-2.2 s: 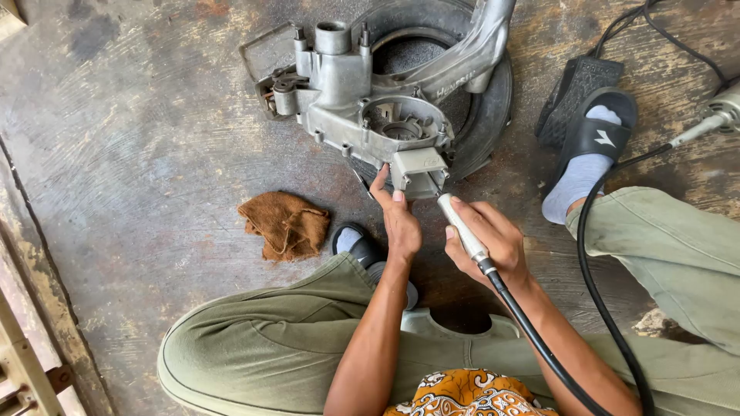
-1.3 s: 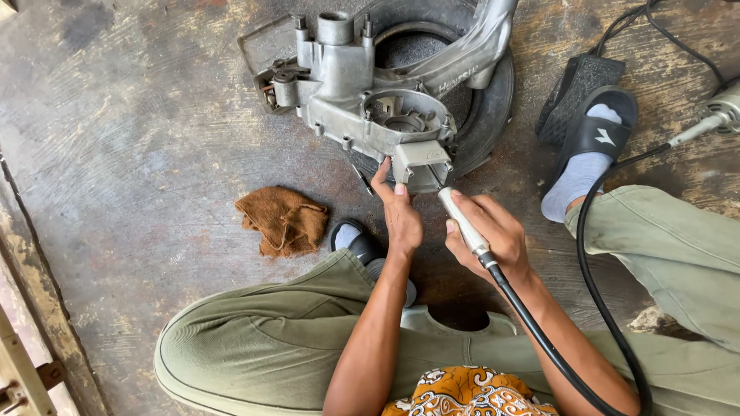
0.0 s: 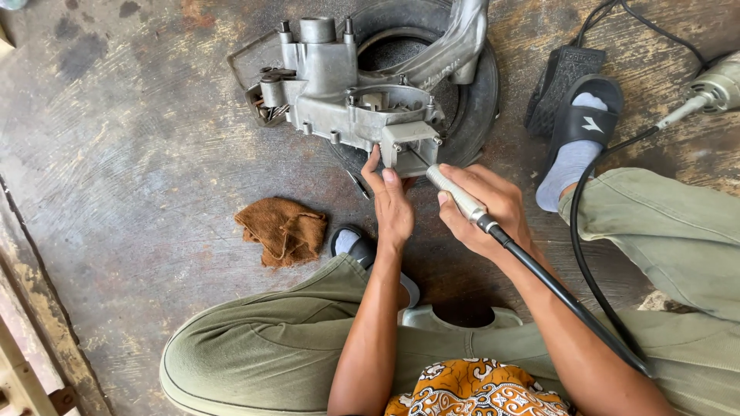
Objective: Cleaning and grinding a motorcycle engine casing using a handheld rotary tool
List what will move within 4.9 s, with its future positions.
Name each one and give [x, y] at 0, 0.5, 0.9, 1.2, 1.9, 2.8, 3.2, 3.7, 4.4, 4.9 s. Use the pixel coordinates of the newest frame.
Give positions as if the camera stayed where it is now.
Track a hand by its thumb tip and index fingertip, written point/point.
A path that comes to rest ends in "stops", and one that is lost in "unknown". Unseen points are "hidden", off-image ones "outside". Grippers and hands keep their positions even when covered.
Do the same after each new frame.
left hand: [382, 166]/[374, 144] [389, 169]/[379, 149] [387, 169]/[377, 150] [386, 165]/[378, 142] [440, 177]/[379, 138] [440, 175]/[382, 136] [440, 177]/[381, 136] stops
right hand: [446, 193]/[439, 169] [453, 203]/[444, 175] [444, 196]/[439, 167] [443, 190]/[438, 166] [433, 184]/[431, 164] [433, 185]/[429, 163] [435, 186]/[431, 162] [436, 184]/[432, 162] [439, 184]/[433, 162] [442, 184]/[436, 162]

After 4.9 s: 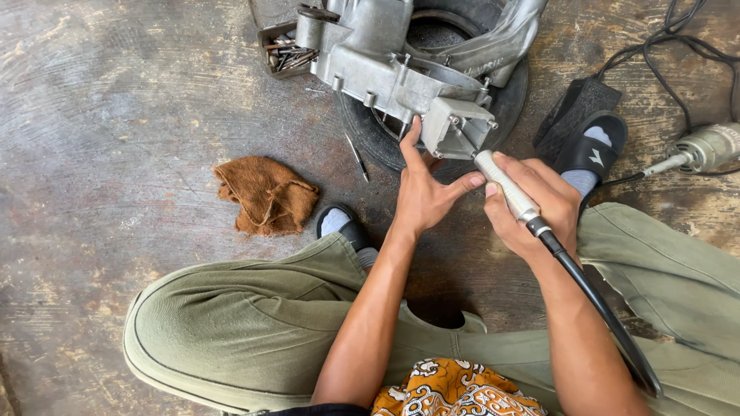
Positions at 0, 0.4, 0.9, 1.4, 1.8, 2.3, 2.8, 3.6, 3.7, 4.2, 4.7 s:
silver rotary tool handpiece with flexible shaft: [508, 187] [506, 185] [506, 184] [496, 177] [488, 175] [473, 172] [463, 173] [473, 177] [474, 178] [482, 177] [489, 177]
left hand: [485, 179]/[415, 120] [482, 177]/[414, 121] [483, 176]/[415, 120] [476, 170]/[414, 117] [470, 167]/[415, 118] [459, 162]/[414, 121] [452, 160]/[412, 120] [461, 167]/[412, 118] [461, 166]/[411, 117] [467, 163]/[411, 116] [470, 166]/[413, 119]
right hand: [493, 182]/[492, 158] [490, 182]/[490, 159] [490, 178]/[489, 157] [482, 172]/[481, 148] [474, 173]/[475, 148] [459, 172]/[462, 146] [448, 172]/[454, 144] [459, 177]/[463, 148] [461, 177]/[462, 150] [469, 174]/[470, 148] [474, 175]/[474, 151]

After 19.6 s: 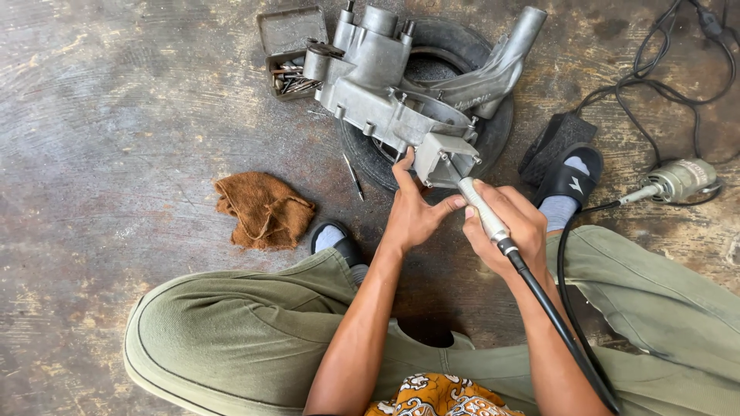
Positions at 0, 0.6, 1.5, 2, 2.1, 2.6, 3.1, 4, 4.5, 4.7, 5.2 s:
left hand: [464, 198]/[410, 154] [465, 197]/[409, 153] [462, 196]/[410, 154] [464, 197]/[409, 154] [464, 196]/[408, 151] [465, 196]/[409, 152] [467, 202]/[408, 153] [466, 201]/[407, 154] [463, 203]/[403, 151] [461, 205]/[401, 150] [414, 182]/[403, 164]

